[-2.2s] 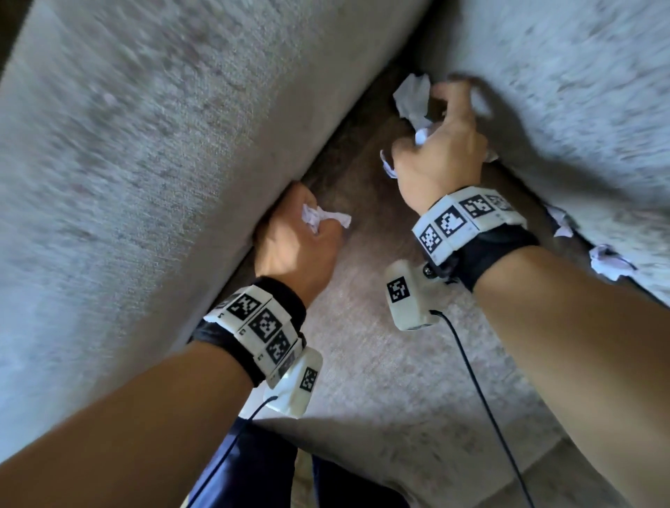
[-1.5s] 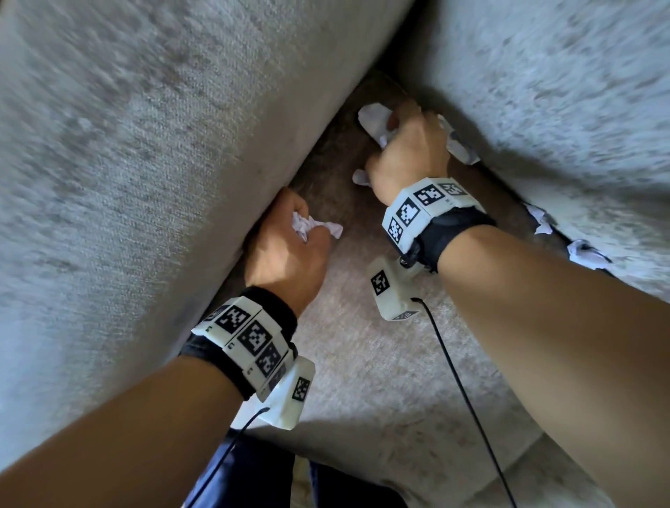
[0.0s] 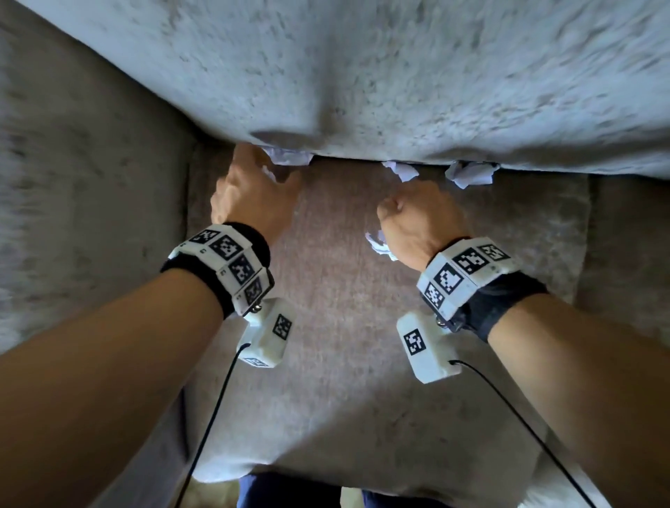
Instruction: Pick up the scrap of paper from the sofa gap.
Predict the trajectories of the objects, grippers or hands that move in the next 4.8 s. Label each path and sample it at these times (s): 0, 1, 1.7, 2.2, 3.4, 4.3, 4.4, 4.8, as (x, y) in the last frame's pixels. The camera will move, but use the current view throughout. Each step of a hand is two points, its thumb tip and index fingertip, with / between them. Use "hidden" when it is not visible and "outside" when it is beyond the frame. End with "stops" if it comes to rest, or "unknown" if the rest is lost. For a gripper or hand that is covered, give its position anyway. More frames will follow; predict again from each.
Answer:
crumpled white paper scraps: (269, 174) (287, 167) (295, 191) (287, 212) (286, 222) outside outside hidden
crumpled white paper scraps: (380, 245) (398, 245) (394, 213) (388, 214) (378, 215) (290, 504) outside hidden
left hand: (299, 171)/(271, 161) (278, 151)/(288, 170) (301, 180)/(297, 158) (293, 206)/(289, 224) (294, 213)/(291, 233) (131, 480)/outside outside unknown
right hand: (378, 202)/(389, 219) (390, 204)/(409, 222) (399, 177)/(403, 167) (396, 179)/(399, 176) (394, 172)/(393, 176) (293, 416)/outside outside unknown

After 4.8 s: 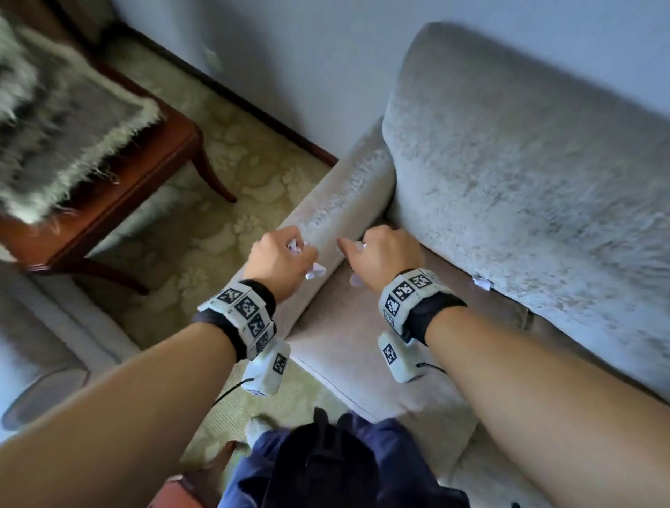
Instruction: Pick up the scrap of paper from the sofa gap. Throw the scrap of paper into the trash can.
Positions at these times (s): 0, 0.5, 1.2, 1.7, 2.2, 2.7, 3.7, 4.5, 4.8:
crumpled white paper scraps: (304, 257) outside outside outside outside outside hidden hidden hidden
crumpled white paper scraps: (358, 262) outside outside outside outside outside hidden hidden hidden
left hand: (307, 250)/(299, 258) outside outside outside outside outside outside outside outside
right hand: (338, 239)/(365, 257) outside outside outside outside outside outside outside outside

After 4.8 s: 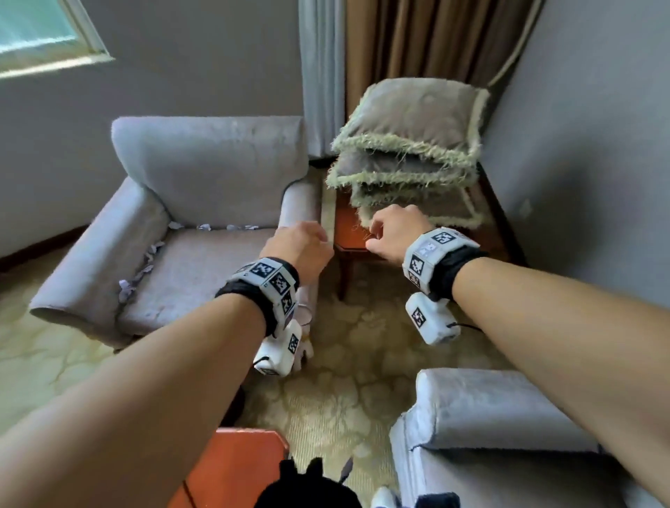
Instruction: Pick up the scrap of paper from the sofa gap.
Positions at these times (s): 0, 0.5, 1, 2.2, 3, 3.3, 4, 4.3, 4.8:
left hand: (325, 245)/(332, 244) (614, 306)/(610, 301) outside outside outside outside outside outside (560, 322)/(557, 318)
right hand: (367, 243)/(371, 241) outside outside outside outside outside outside outside outside

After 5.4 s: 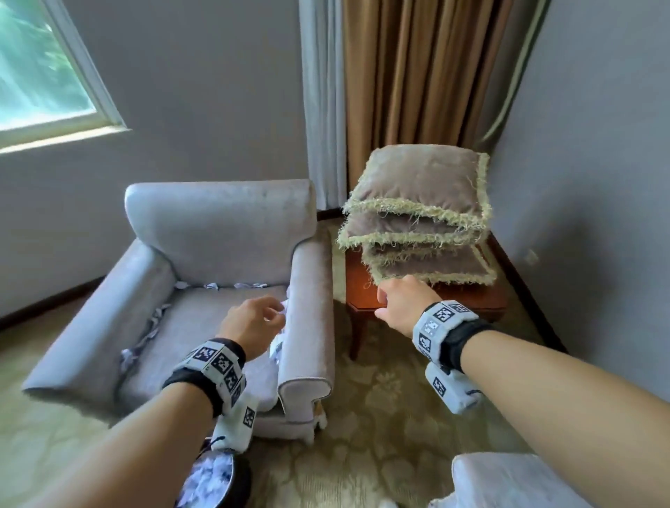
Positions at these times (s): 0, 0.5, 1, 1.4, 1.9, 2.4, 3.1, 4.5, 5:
white paper scrap: hidden hidden hidden hidden hidden hidden hidden (179, 318) (194, 303)
small wad of white paper scraps: (129, 358) (129, 358) (129, 358) (129, 358) (129, 358) (129, 358) (129, 358) (129, 358) (150, 326)
left hand: (281, 316)/(284, 313) (171, 285)/(172, 284) (104, 320)/(105, 318) (56, 288)/(59, 288) (64, 258)/(66, 258) (92, 230)/(95, 232) (122, 252)/(126, 254) (143, 346)/(140, 347) (156, 334)/(154, 330)
right hand: (377, 309)/(383, 303) (250, 258)/(249, 251) (188, 274)/(186, 269) (155, 251)/(156, 246) (143, 241)/(145, 238) (150, 225)/(152, 222) (164, 251)/(166, 248) (180, 327)/(183, 328) (195, 314)/(196, 315)

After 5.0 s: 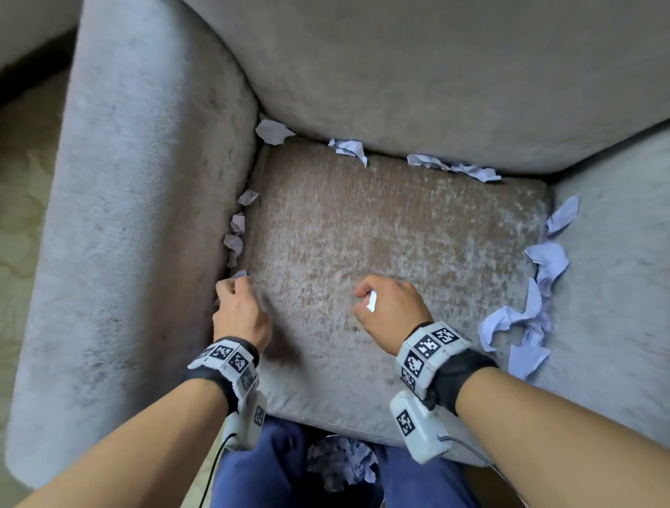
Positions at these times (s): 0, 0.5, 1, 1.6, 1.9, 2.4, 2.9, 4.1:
white paper scrap: (372, 301) (326, 270) (283, 253) (278, 261) (263, 263) hidden hidden (338, 246)
small wad of white paper scraps: (240, 275) (238, 276) (237, 277) (245, 293) (232, 301) (223, 311) (222, 311) (260, 238)
left hand: (258, 306)/(250, 284) (245, 297)/(231, 274) (242, 295)/(235, 283) (249, 289)/(245, 291) (240, 300)/(231, 305) (235, 311)/(219, 315) (235, 311)/(220, 314) (263, 238)/(257, 233)
right hand: (361, 300)/(357, 292) (312, 270)/(313, 264) (271, 256)/(272, 251) (266, 263)/(268, 257) (250, 268)/(252, 252) (228, 266)/(235, 247) (233, 262)/(247, 257) (339, 240)/(336, 247)

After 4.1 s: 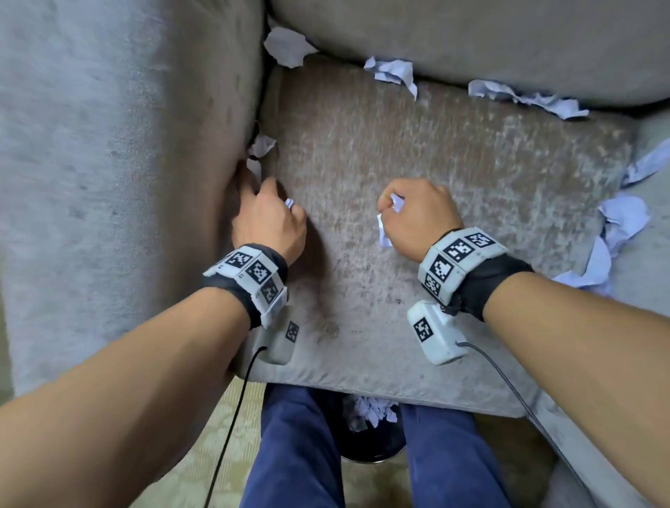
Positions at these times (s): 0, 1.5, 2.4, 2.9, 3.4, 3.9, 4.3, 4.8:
white paper scrap: (390, 213) (280, 147) (269, 169) (382, 148) (430, 150) (436, 149) (436, 152) (434, 126)
small wad of white paper scraps: (289, 203) (264, 229) (266, 222) (291, 139) (305, 69) (301, 56) (304, 57) (319, 109)
left hand: (291, 203)/(280, 194) (270, 231)/(256, 237) (264, 228)/(270, 221) (296, 143)/(296, 145) (307, 59)/(280, 31) (305, 54)/(300, 46) (310, 53)/(306, 78) (320, 98)/(317, 108)
right hand: (393, 205)/(388, 213) (273, 152)/(265, 128) (262, 177)/(272, 176) (359, 152)/(383, 162) (404, 150)/(428, 160) (411, 150)/(432, 159) (409, 151)/(431, 162) (412, 118)/(431, 143)

